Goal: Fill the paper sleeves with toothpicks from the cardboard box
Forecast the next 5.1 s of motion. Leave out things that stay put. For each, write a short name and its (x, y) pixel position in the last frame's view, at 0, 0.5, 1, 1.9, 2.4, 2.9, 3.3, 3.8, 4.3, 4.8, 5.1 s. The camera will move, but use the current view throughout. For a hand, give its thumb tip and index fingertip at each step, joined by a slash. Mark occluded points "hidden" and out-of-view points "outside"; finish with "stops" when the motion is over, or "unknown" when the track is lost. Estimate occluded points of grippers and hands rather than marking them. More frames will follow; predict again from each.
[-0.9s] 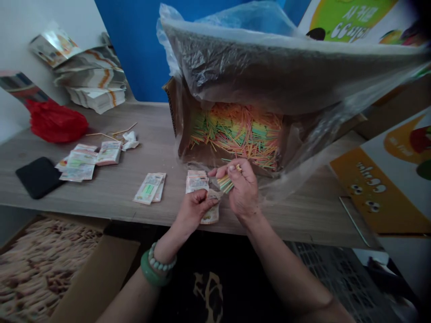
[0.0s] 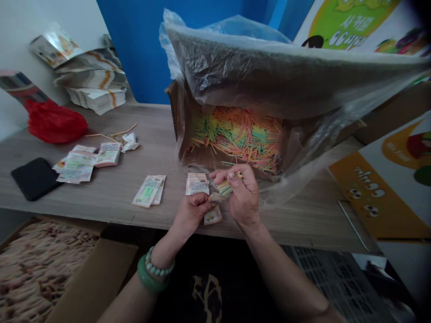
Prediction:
printed paper sleeve: (215, 197) (212, 197) (212, 195) (174, 200) (159, 183) (150, 191) stops
printed paper sleeve: hidden hidden hidden (196, 197) (199, 194) (202, 180) (202, 186) (203, 189) (202, 194) (217, 188) (235, 189)
bunch of colored toothpicks: (227, 185) (222, 191) (217, 187) hidden hidden hidden hidden hidden hidden hidden hidden
left hand: (220, 203)/(212, 209) (217, 202)/(213, 207) (219, 198)/(217, 207) (179, 185)/(180, 190) (157, 178)/(156, 172) (209, 180)/(206, 178) (209, 182)/(206, 181) (209, 187)/(207, 189) (207, 191)/(206, 193) (214, 189)/(217, 191) (226, 186)/(236, 187)
right hand: (232, 172)/(230, 177) (227, 177)/(225, 181) (215, 181)/(212, 187) (207, 193)/(206, 196) (208, 190)/(208, 184) (211, 184)/(210, 186) (248, 150)/(249, 151) (243, 154)/(239, 154) (247, 148)/(243, 143) (230, 174)/(228, 176) (220, 185)/(217, 184)

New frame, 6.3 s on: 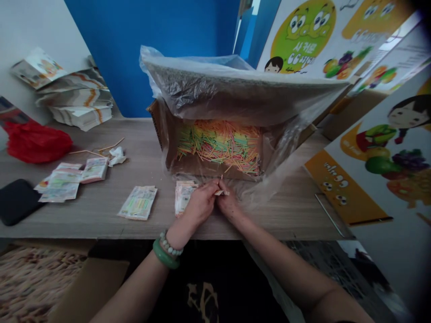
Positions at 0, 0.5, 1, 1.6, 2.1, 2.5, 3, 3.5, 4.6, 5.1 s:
printed paper sleeve: (222, 189) (200, 199) (198, 197) (198, 195) (192, 195) (165, 199) (157, 201) (151, 203) stops
printed paper sleeve: hidden hidden hidden hidden hidden (186, 201) (187, 202) (191, 185) (190, 187) (213, 164)
bunch of colored toothpicks: hidden (218, 183) (222, 185) (200, 188) hidden hidden hidden hidden hidden hidden
left hand: (215, 192)/(223, 194) (204, 192)/(201, 191) (202, 201)/(196, 206) (204, 200)/(200, 206) (191, 193)/(196, 194) (165, 191)/(167, 202) (173, 193)/(175, 189) (195, 186)/(190, 184) (192, 184)/(192, 184) (209, 162)/(217, 155)
right hand: (212, 189)/(211, 189) (214, 188)/(212, 189) (219, 173)/(219, 175) (198, 182)/(197, 185) (198, 196)/(194, 196) (190, 196)/(193, 194) (198, 192)/(199, 194) (204, 172)/(202, 173) (207, 151)/(205, 153) (200, 159)/(200, 160)

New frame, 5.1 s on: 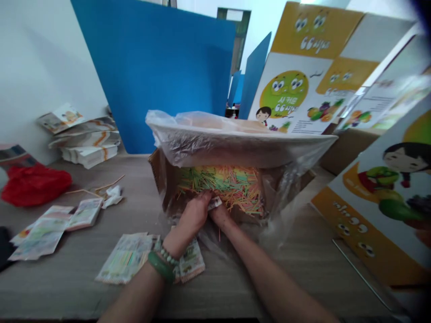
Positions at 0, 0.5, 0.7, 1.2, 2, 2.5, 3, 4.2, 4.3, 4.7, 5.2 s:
printed paper sleeve: (214, 204) (198, 221) (196, 229) (187, 231) (188, 241) (184, 241) (150, 253) (138, 256) stops
printed paper sleeve: hidden hidden hidden hidden hidden hidden (186, 251) (196, 229) (208, 236) (220, 229) (221, 230)
bunch of colored toothpicks: hidden (212, 199) (208, 201) (204, 216) (194, 225) hidden hidden hidden hidden hidden hidden
left hand: (210, 201)/(218, 194) (201, 218)/(199, 210) (201, 223)/(200, 220) (193, 235)/(189, 240) (195, 243)/(196, 246) (182, 236)/(187, 234) (154, 243)/(151, 249) (198, 231)/(200, 229) (204, 237)/(209, 237) (223, 250)/(229, 254) (222, 250)/(230, 255)
right hand: (201, 197)/(201, 198) (206, 201)/(202, 200) (208, 201)/(205, 201) (202, 205)/(202, 206) (188, 221)/(188, 225) (189, 238)/(182, 234) (192, 249)/(198, 241) (227, 213)/(219, 203) (228, 207)/(222, 198) (225, 196)/(221, 195) (224, 191)/(221, 191)

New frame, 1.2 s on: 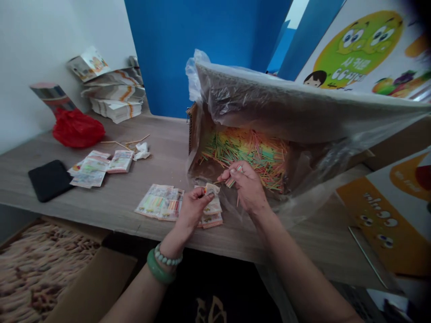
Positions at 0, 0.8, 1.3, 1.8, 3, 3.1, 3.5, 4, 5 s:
printed paper sleeve: (211, 191) (215, 197) (208, 198) (178, 202) (166, 203) stops
printed paper sleeve: hidden hidden hidden (204, 208) (216, 192) (225, 200) (235, 198) (235, 198) (227, 173)
bunch of colored toothpicks: (232, 179) (224, 184) hidden hidden hidden hidden hidden hidden hidden
left hand: (217, 195)/(212, 199) (220, 200)/(220, 203) (210, 192)/(213, 192) (183, 194)/(180, 199) (220, 193)/(221, 192) (225, 199)/(230, 200) (238, 213)/(243, 218) (238, 213)/(244, 219) (221, 172)/(230, 170)
right hand: (231, 169)/(231, 170) (218, 179)/(217, 183) (212, 197)/(206, 193) (210, 208)/(215, 203) (246, 184)/(239, 174) (248, 180)/(242, 171) (246, 169)/(241, 168) (245, 164)/(241, 164) (230, 174)/(224, 163)

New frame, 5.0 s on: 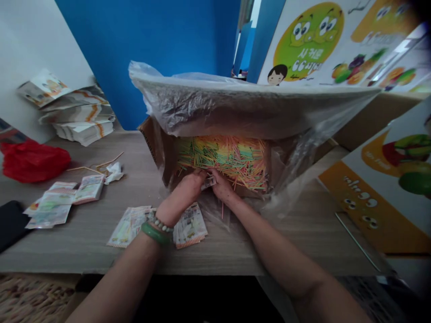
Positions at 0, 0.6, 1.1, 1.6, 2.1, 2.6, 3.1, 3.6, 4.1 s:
printed paper sleeve: (209, 180) (203, 182) (216, 184) (202, 177) (196, 198) (191, 205) (189, 210) (193, 210) (193, 210)
bunch of colored toothpicks: hidden (218, 170) (221, 169) (217, 168) (212, 176) (204, 177) (192, 194) (194, 197) (191, 201)
left hand: (200, 181)/(210, 178) (206, 180)/(204, 178) (210, 184)/(217, 180) (205, 180)/(206, 173) (200, 195)/(199, 195) (192, 208)/(185, 221) (193, 218)/(187, 227) (195, 215)/(190, 224) (192, 216)/(188, 227)
right hand: (211, 182)/(203, 171) (214, 174)/(211, 171) (216, 169)/(215, 170) (213, 172)/(210, 169) (210, 180)/(207, 181) (199, 166)/(200, 171) (190, 182)/(190, 186) (193, 188)/(191, 193) (186, 197)/(185, 202)

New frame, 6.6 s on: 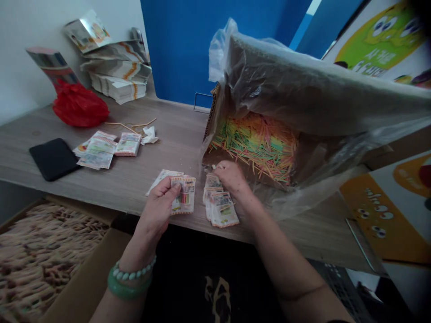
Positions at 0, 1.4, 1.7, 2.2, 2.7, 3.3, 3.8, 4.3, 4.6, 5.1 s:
printed paper sleeve: (182, 195) (207, 194) (231, 194) (226, 189) (230, 195) (235, 194) (237, 194) (231, 196) (231, 204) (223, 201)
bunch of colored toothpicks: (215, 168) (256, 191) (261, 195) (247, 191) (256, 199) (268, 186) (254, 190) (242, 192) hidden hidden
left hand: (183, 185)/(185, 184) (210, 197)/(211, 197) (233, 197)/(234, 200) (227, 193)/(223, 201) (229, 198)/(229, 203) (236, 200)/(233, 207) (240, 202)/(237, 209) (234, 193)/(238, 193) (235, 194)/(237, 196) (224, 194)/(224, 189)
right hand: (216, 171)/(214, 175) (256, 190)/(252, 192) (255, 193)/(253, 189) (248, 198)/(240, 198) (255, 201)/(250, 200) (276, 172)/(269, 176) (256, 181)/(254, 188) (243, 183)/(238, 186) (234, 187)/(227, 189) (229, 199)/(228, 207)

